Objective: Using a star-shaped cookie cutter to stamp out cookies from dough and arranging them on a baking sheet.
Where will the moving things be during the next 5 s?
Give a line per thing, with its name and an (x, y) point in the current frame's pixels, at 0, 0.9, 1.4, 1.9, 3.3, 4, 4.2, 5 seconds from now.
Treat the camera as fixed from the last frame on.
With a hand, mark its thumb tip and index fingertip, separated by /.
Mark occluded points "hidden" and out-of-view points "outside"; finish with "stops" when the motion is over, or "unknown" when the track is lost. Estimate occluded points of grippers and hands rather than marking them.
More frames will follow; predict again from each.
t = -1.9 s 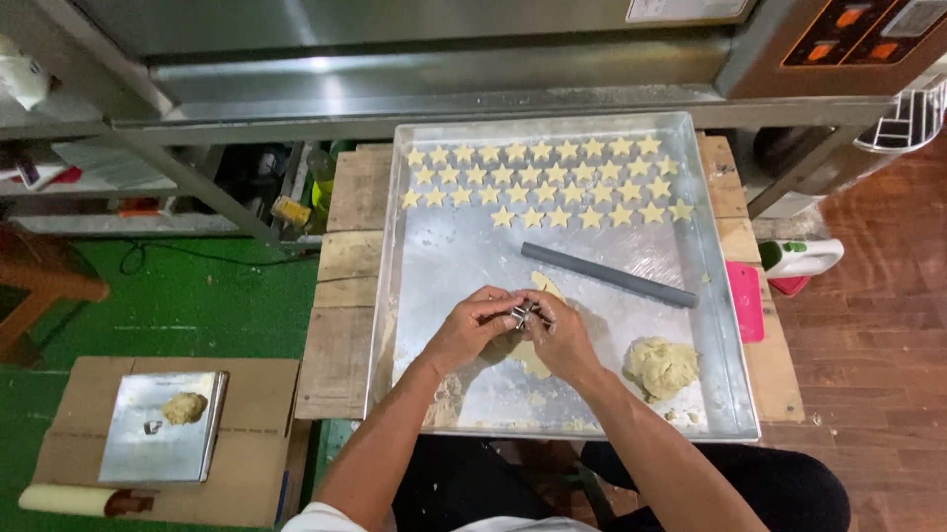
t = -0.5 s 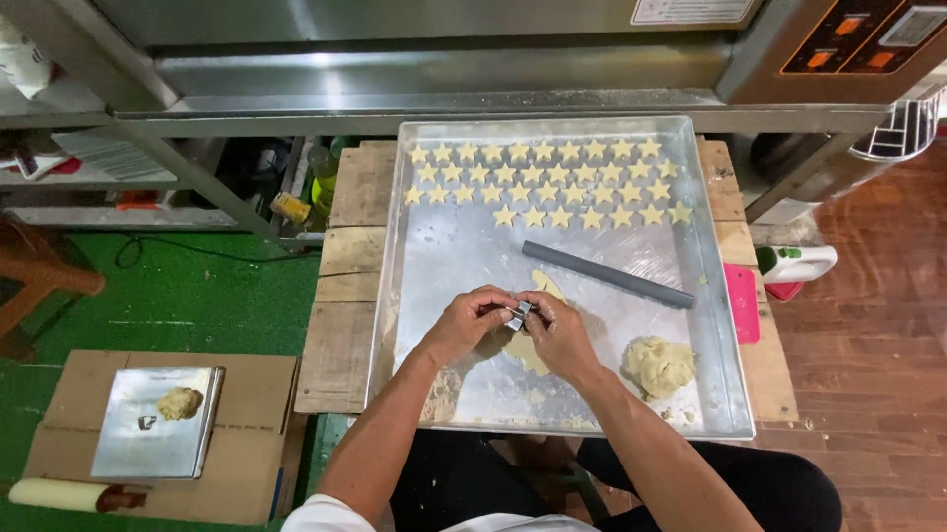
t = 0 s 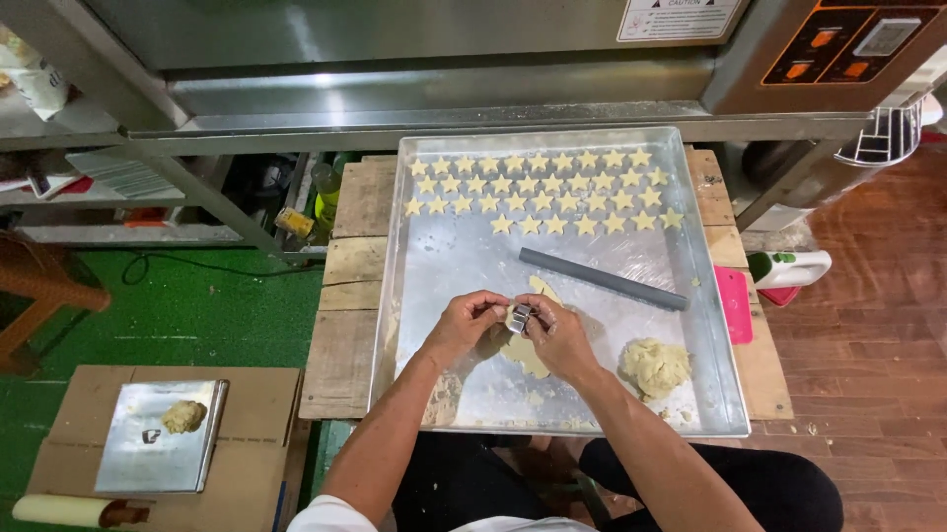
metal star cookie cutter: (519, 318) (544, 308) (544, 310) (541, 315) (547, 310) (547, 311) (549, 312) (528, 330)
star-shaped dough cookie: (511, 318) (461, 285) (466, 264) (476, 228) stops
left hand: (501, 311)/(510, 305) (448, 291)/(448, 274) (464, 272)/(458, 260) (473, 238)/(468, 224) (472, 239)/(464, 222) (469, 269)/(467, 260) stops
right hand: (531, 321)/(516, 301) (554, 312)/(543, 295) (554, 311)/(542, 296) (554, 314)/(540, 299) (559, 311)/(551, 298) (559, 328)/(554, 289) (556, 322)/(552, 299) (535, 345)/(532, 322)

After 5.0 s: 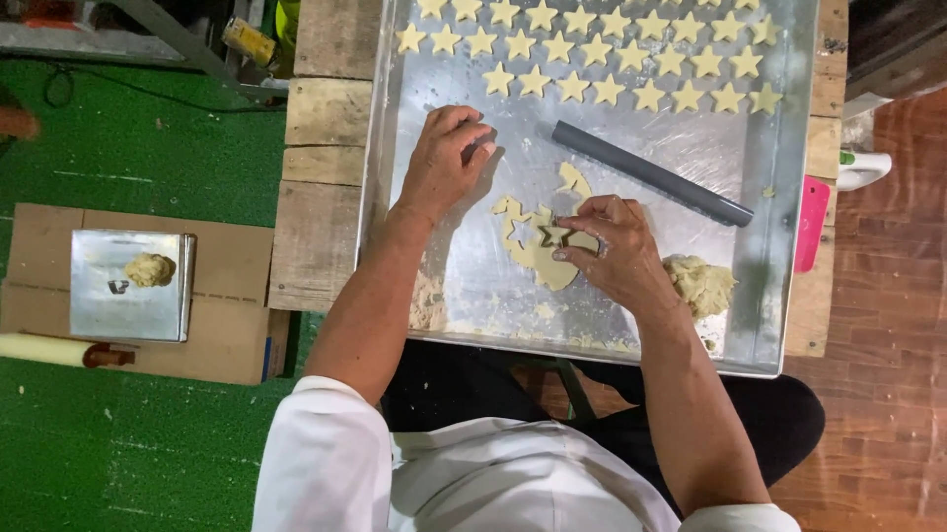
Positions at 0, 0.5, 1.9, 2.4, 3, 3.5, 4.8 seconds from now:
dark grey rolling pin: (653, 173) (653, 173) (653, 173) (653, 173) (649, 171) (572, 203) (546, 238)
left hand: (492, 143)/(489, 133) (492, 143)/(487, 134) (490, 147)/(488, 130) (492, 146)/(488, 129) (518, 146)/(518, 109) (536, 176)/(502, 184) (498, 193)/(507, 152)
right hand: (559, 252)/(561, 225) (558, 251)/(562, 226) (551, 262)/(566, 224) (555, 255)/(561, 226) (680, 212)/(681, 170) (630, 233)/(621, 208) (610, 205)/(608, 153)

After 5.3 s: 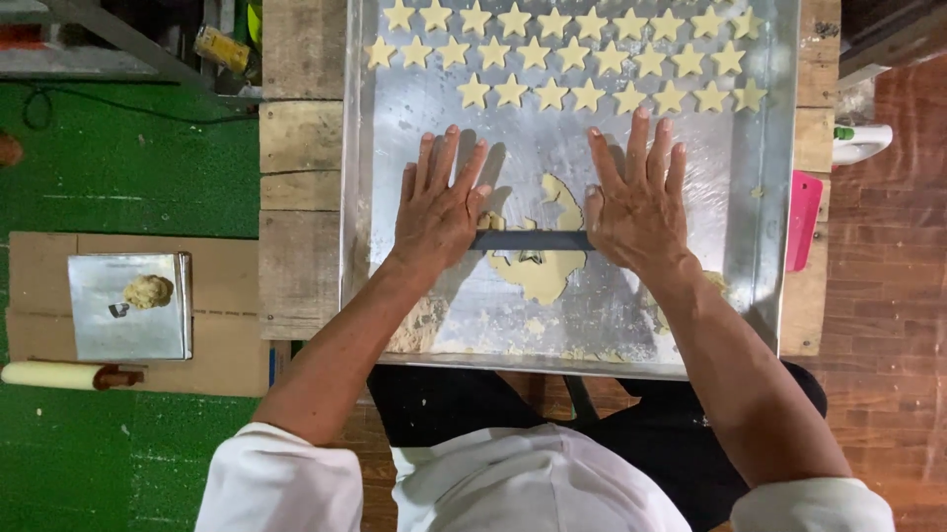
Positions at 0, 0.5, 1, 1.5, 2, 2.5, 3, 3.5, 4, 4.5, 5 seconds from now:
metal star cookie cutter: (530, 253) (530, 253) (530, 253) (530, 253) (530, 253) (530, 253) (535, 246) (544, 242) (546, 232) stops
dark grey rolling pin: (533, 239) (533, 240) (531, 244) (533, 233) (531, 248) (529, 283) (531, 334) stops
left hand: (484, 187)/(485, 145) (482, 191)/(481, 148) (484, 202)/(480, 159) (483, 173)/(469, 131) (467, 196)/(457, 154) (449, 195)/(473, 173) (454, 193)/(474, 176) (493, 227)/(503, 202) (536, 231)/(545, 203) (541, 238)/(542, 210) (545, 247)/(546, 211)
right hand: (599, 193)/(592, 132) (594, 194)/(596, 137) (592, 197)/(592, 141) (593, 182)/(596, 125) (580, 240)/(589, 234) (556, 308)/(558, 285) (542, 261)/(536, 219) (551, 254)/(566, 223) (549, 257)/(547, 238) stops

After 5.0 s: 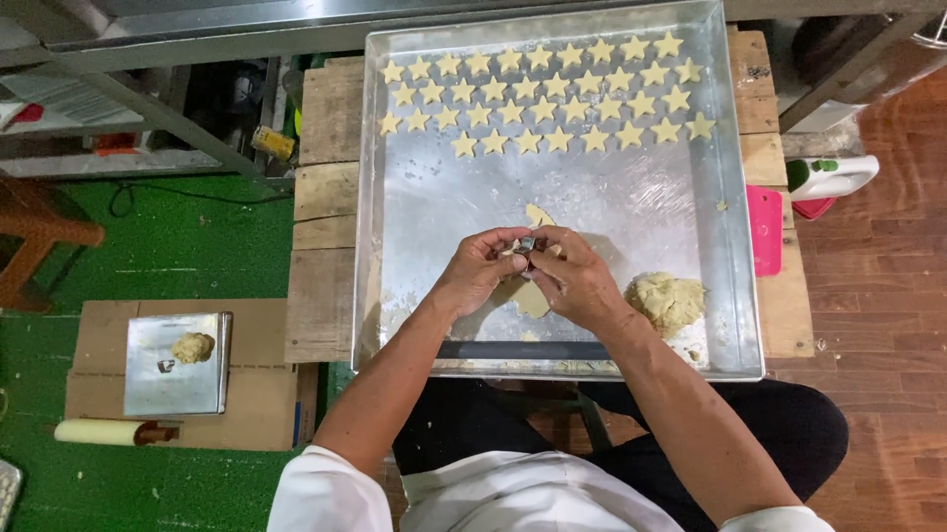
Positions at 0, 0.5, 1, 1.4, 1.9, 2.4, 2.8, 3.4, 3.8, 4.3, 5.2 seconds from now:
metal star cookie cutter: (524, 247) (553, 229) (559, 229) (561, 231) (562, 233) (558, 238) (560, 237) (579, 227) (573, 231) (571, 229) (557, 257)
star-shaped dough cookie: (519, 257) (501, 236) (463, 214) (466, 213) (440, 148) stops
left hand: (528, 264)/(528, 234) (496, 233)/(492, 206) (460, 229)/(455, 202) (462, 229)/(458, 208) (438, 162)/(430, 146) (436, 160)/(429, 142) (437, 159)/(429, 142) (439, 184)/(431, 162) (483, 254)/(491, 231) (491, 255)/(503, 246) (515, 263)/(528, 259)
right hand: (528, 271)/(525, 257) (558, 246)/(559, 236) (565, 248)/(565, 239) (565, 247)/(567, 240) (563, 253)/(570, 244) (560, 255)/(563, 247) (561, 256)/(564, 246) (584, 242)/(592, 218) (581, 248)/(581, 225) (579, 249)/(583, 221) (572, 271)/(567, 251)

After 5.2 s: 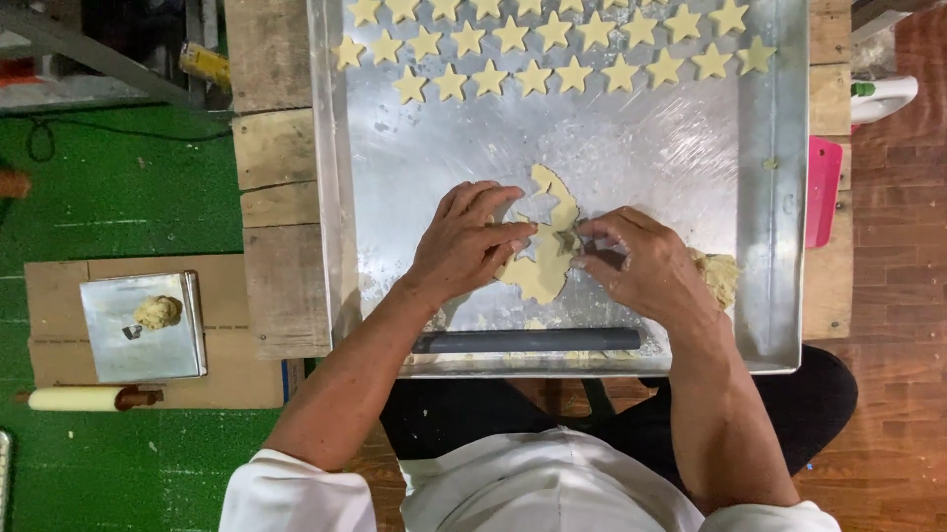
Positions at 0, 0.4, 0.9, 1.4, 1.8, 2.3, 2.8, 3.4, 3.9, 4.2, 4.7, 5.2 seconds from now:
dark grey rolling pin: (525, 340) (525, 340) (525, 340) (525, 340) (525, 340) (525, 340) (525, 340) (518, 339) (518, 339) (521, 333) (553, 269) (556, 242)
left hand: (516, 240)/(531, 233) (516, 241)/(529, 234) (517, 244)/(530, 233) (517, 244)/(531, 231) (516, 243)/(530, 232) (503, 240)/(516, 217) (542, 268)/(549, 224) (546, 244)/(561, 206) (545, 248)/(563, 203) (544, 252)/(549, 197) (504, 252)/(484, 263) (509, 222)/(481, 243)
right hand: (588, 257)/(583, 234) (566, 261)/(573, 233) (565, 261)/(572, 231) (571, 261)/(580, 230) (566, 260)/(573, 233) (581, 268)/(590, 252) (563, 354)/(574, 321) (574, 346)/(574, 317) (573, 347)/(572, 313) (570, 338)/(566, 318) (611, 283)/(609, 265) (624, 206)/(615, 172)

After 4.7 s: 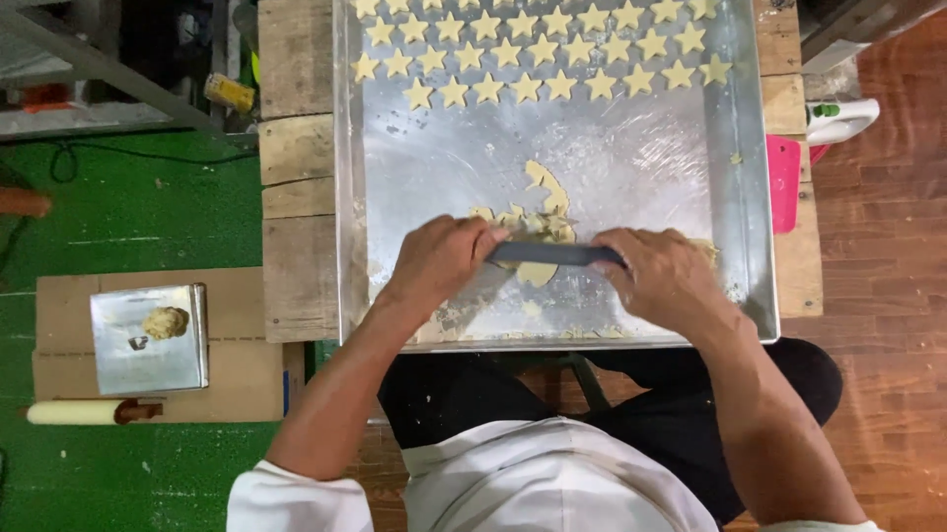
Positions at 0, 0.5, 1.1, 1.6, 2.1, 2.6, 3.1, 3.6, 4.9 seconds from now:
metal star cookie cutter: (549, 229) (549, 229) (549, 229) (549, 229) (549, 229) (549, 229) (549, 229) (549, 229) (555, 199)
dark grey rolling pin: (547, 253) (550, 229) (548, 231) (545, 215) (548, 225) (546, 214) (548, 228) (549, 255) (574, 258)
left hand: (503, 231)/(484, 248) (507, 209)/(482, 233) (498, 202)/(489, 206) (492, 178)/(497, 156) (501, 203)/(503, 170) (498, 181)/(500, 141) (501, 203)/(504, 164) (518, 266)/(499, 259) (546, 207)/(547, 181)
right hand: (601, 264)/(598, 248) (609, 193)/(601, 165) (608, 192)/(594, 146) (606, 169)/(594, 110) (607, 185)/(598, 124) (601, 168)/(596, 109) (601, 191)/(597, 138) (562, 235)/(562, 189) (570, 212)/(565, 197)

